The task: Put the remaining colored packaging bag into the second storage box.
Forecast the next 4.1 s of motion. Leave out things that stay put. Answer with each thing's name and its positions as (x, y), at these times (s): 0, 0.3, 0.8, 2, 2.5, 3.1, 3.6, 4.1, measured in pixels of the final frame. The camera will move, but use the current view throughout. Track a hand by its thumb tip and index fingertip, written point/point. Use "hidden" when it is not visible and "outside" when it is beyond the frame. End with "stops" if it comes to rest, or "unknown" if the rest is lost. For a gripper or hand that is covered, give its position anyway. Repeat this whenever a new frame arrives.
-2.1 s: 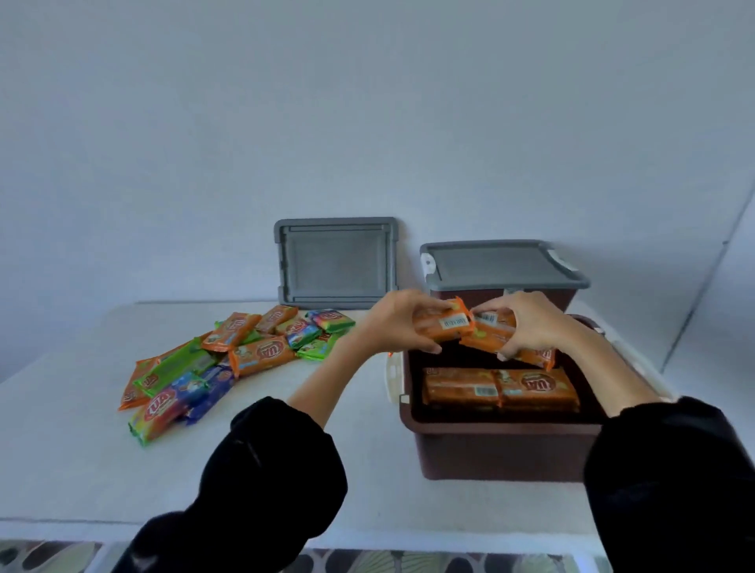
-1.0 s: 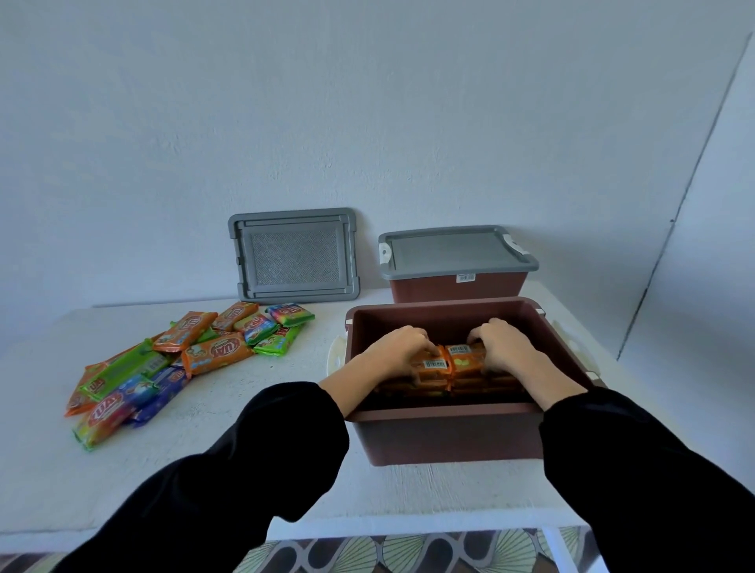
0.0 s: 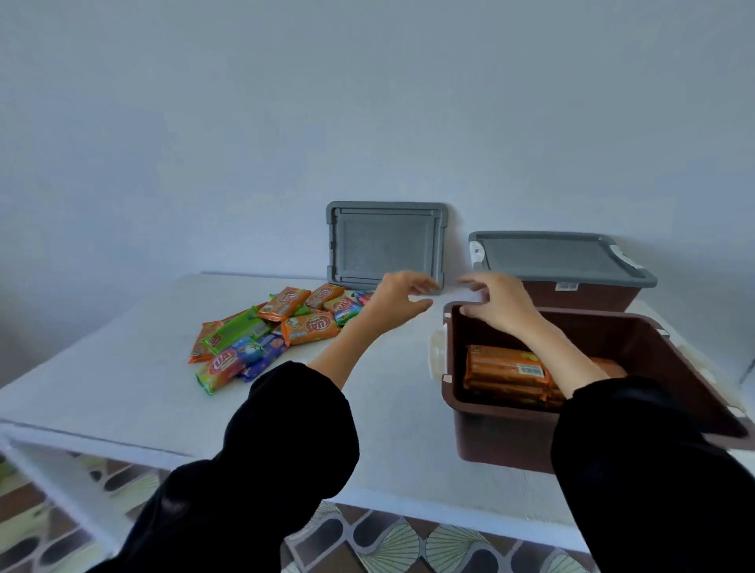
rainbow snack packet: (229, 363) (234, 360) (243, 357) (340, 290) (511, 321) (510, 356) (507, 355) (503, 356)
orange snack packet: (310, 327) (310, 327) (306, 325) (431, 263) (595, 334) (587, 364) (583, 363) (590, 364)
left hand: (432, 300)/(436, 286) (306, 290)/(307, 284) (258, 368)/(253, 335) (358, 298)/(358, 268) (526, 336)/(541, 303) (517, 369)/(530, 350) (515, 369)/(527, 345) (512, 329)/(514, 313)
right hand: (459, 310)/(456, 277) (359, 303)/(355, 275) (301, 343)/(291, 313) (417, 281)/(405, 241) (571, 351)/(550, 301) (573, 379)/(550, 334) (576, 379)/(555, 345) (557, 343)/(544, 312)

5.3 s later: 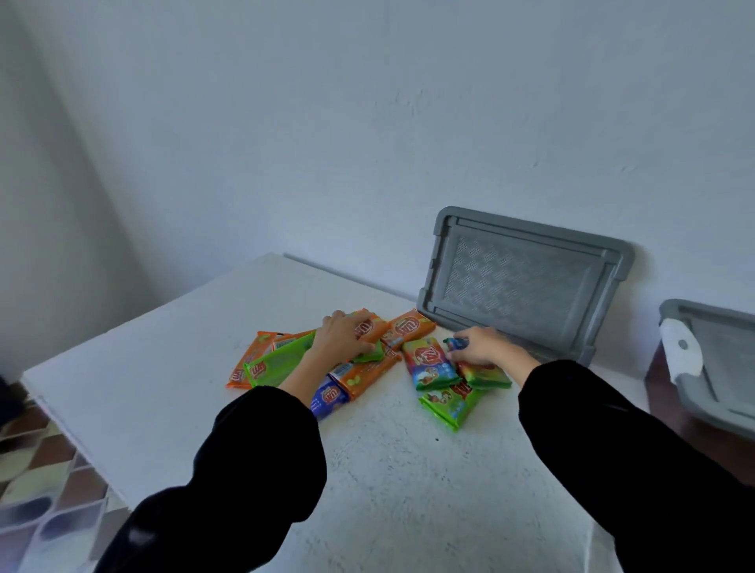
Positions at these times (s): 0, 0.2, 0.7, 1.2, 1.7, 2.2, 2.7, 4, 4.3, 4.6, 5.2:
orange snack packet: (363, 330) (361, 332) (459, 298) outside outside outside stops
rainbow snack packet: (477, 363) (476, 364) (557, 315) outside outside outside outside stops
green snack packet: (368, 352) (368, 352) (368, 352) (368, 352) (368, 352) (368, 352) (368, 352) (362, 332) (367, 355) (373, 354) (528, 338)
rainbow snack packet: (429, 363) (429, 363) (429, 363) (429, 363) (429, 363) (429, 363) hidden (426, 365) (436, 373) (436, 374) (683, 371)
left hand: (374, 345)/(366, 312) (374, 346)/(364, 313) (476, 318)/(474, 275) outside outside outside (714, 473)/(717, 446) (382, 351)/(375, 335) (390, 359)/(368, 324) (398, 358)/(374, 326) (571, 362)/(580, 308)
right hand: (445, 352)/(454, 331) (446, 358)/(456, 335) (526, 314)/(515, 271) outside outside outside outside (419, 385)/(421, 363) (418, 388)/(427, 352) (423, 380)/(421, 340) (643, 395)/(612, 302)

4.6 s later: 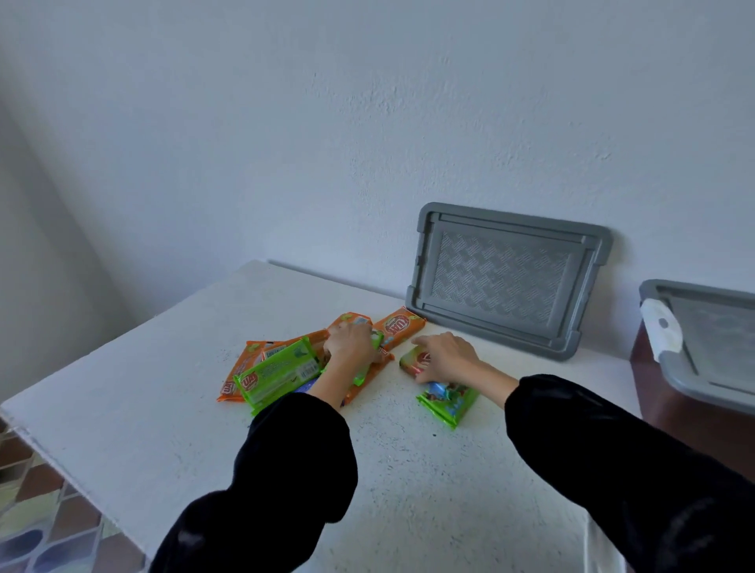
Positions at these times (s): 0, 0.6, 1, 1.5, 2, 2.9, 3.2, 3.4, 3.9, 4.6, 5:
green snack packet: (366, 356) (515, 328) outside outside outside outside outside stops
rainbow snack packet: (429, 371) (664, 350) outside outside outside outside stops
green snack packet: (278, 375) (278, 375) (278, 375) (278, 375) (278, 375) (278, 375) (278, 375) (278, 375) (278, 375) (285, 367) (268, 350)
left hand: (390, 357)/(364, 327) (559, 350)/(564, 296) outside outside outside outside outside outside/(713, 527) (324, 380)/(319, 334) (305, 374)/(297, 341) (293, 354)/(283, 334)
right hand: (417, 378)/(413, 338) (630, 377)/(594, 288) outside outside outside outside outside outside/(717, 475) (430, 385)/(403, 340) (439, 413)/(410, 367) (445, 413)/(408, 369)

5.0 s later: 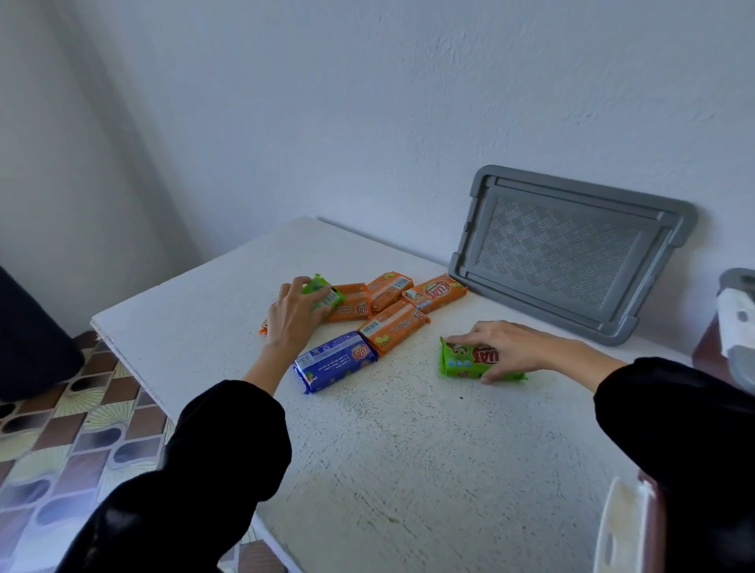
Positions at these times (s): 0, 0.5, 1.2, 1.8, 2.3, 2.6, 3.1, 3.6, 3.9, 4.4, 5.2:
green snack packet: (311, 299) (325, 293) (671, 394) outside outside outside outside stops
green snack packet: (481, 359) (484, 352) outside outside outside outside outside stops
blue snack packet: (335, 360) (335, 360) (335, 360) (335, 360) (335, 360) (335, 360) (335, 360) (335, 360) (335, 360) (343, 355) (359, 334)
orange snack packet: (394, 326) (394, 326) (394, 326) (394, 326) (394, 326) (394, 326) (394, 326) (394, 326) (394, 326) (387, 330) (462, 315)
left hand: (334, 304)/(326, 285) (341, 310)/(334, 280) (700, 452)/outside outside outside outside outside (546, 321)/(551, 303) (369, 321)/(365, 297) (368, 366)/(354, 329) (380, 350)/(376, 299)
right hand: (476, 379)/(443, 333) (478, 370)/(448, 323) outside outside outside outside outside (617, 361)/(605, 299) (431, 315)/(420, 279) (366, 338)/(371, 316) (441, 336)/(426, 290)

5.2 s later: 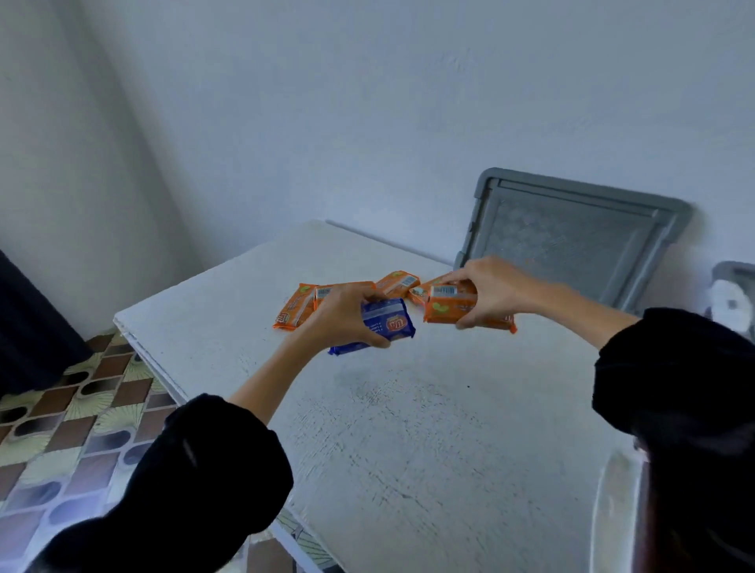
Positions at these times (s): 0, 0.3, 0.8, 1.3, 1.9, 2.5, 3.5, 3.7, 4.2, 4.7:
blue snack packet: (372, 326) (513, 311) outside outside outside outside stops
orange snack packet: (468, 307) (651, 319) outside outside outside outside hidden hidden hidden hidden
orange snack packet: (336, 294) (336, 294) (336, 294) (336, 294) (336, 294) (336, 294) (352, 309) (353, 315) (363, 310) (477, 293)
orange snack packet: (441, 291) (441, 291) (441, 291) (441, 291) (441, 291) hidden (436, 298) (440, 306) (455, 305) (588, 307)
left hand: (392, 340)/(387, 293) (541, 339)/(546, 276) outside outside outside (609, 349)/(607, 330) (367, 318)/(365, 280) (371, 321)/(366, 286) (383, 313)/(378, 280) (508, 312)/(517, 263)
right hand: (449, 327)/(435, 284) (610, 343)/(592, 269) outside outside outside (630, 404)/(615, 328) (422, 311)/(424, 284) (428, 322)/(431, 291) (446, 325)/(436, 285) (557, 328)/(548, 263)

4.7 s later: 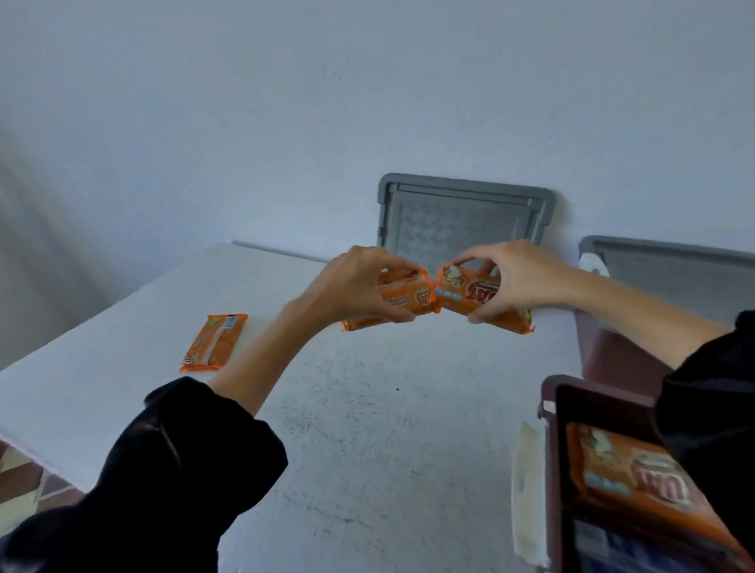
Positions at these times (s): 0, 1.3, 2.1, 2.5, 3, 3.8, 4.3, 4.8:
orange snack packet: (389, 299) outside (636, 563) stops
orange snack packet: (484, 298) outside outside stops
orange snack packet: (214, 341) (214, 341) (214, 341) (214, 341) (216, 341) (237, 346) (343, 302) (659, 466)
orange snack packet: (315, 304) (315, 304) (315, 304) (315, 304) (303, 313) (333, 321) (445, 281) outside
left hand: (417, 313)/(420, 264) outside (560, 365)/(553, 344) (316, 300)/(315, 284) (250, 336)/(231, 312) (248, 343)/(245, 319) (366, 300)/(365, 266) (703, 503)/(723, 432)
right hand: (462, 320)/(447, 260) outside/(740, 553) (603, 408)/(576, 343) (370, 297)/(367, 261) (285, 330)/(291, 298) (315, 337)/(308, 302) (420, 302)/(413, 255) outside/(706, 404)

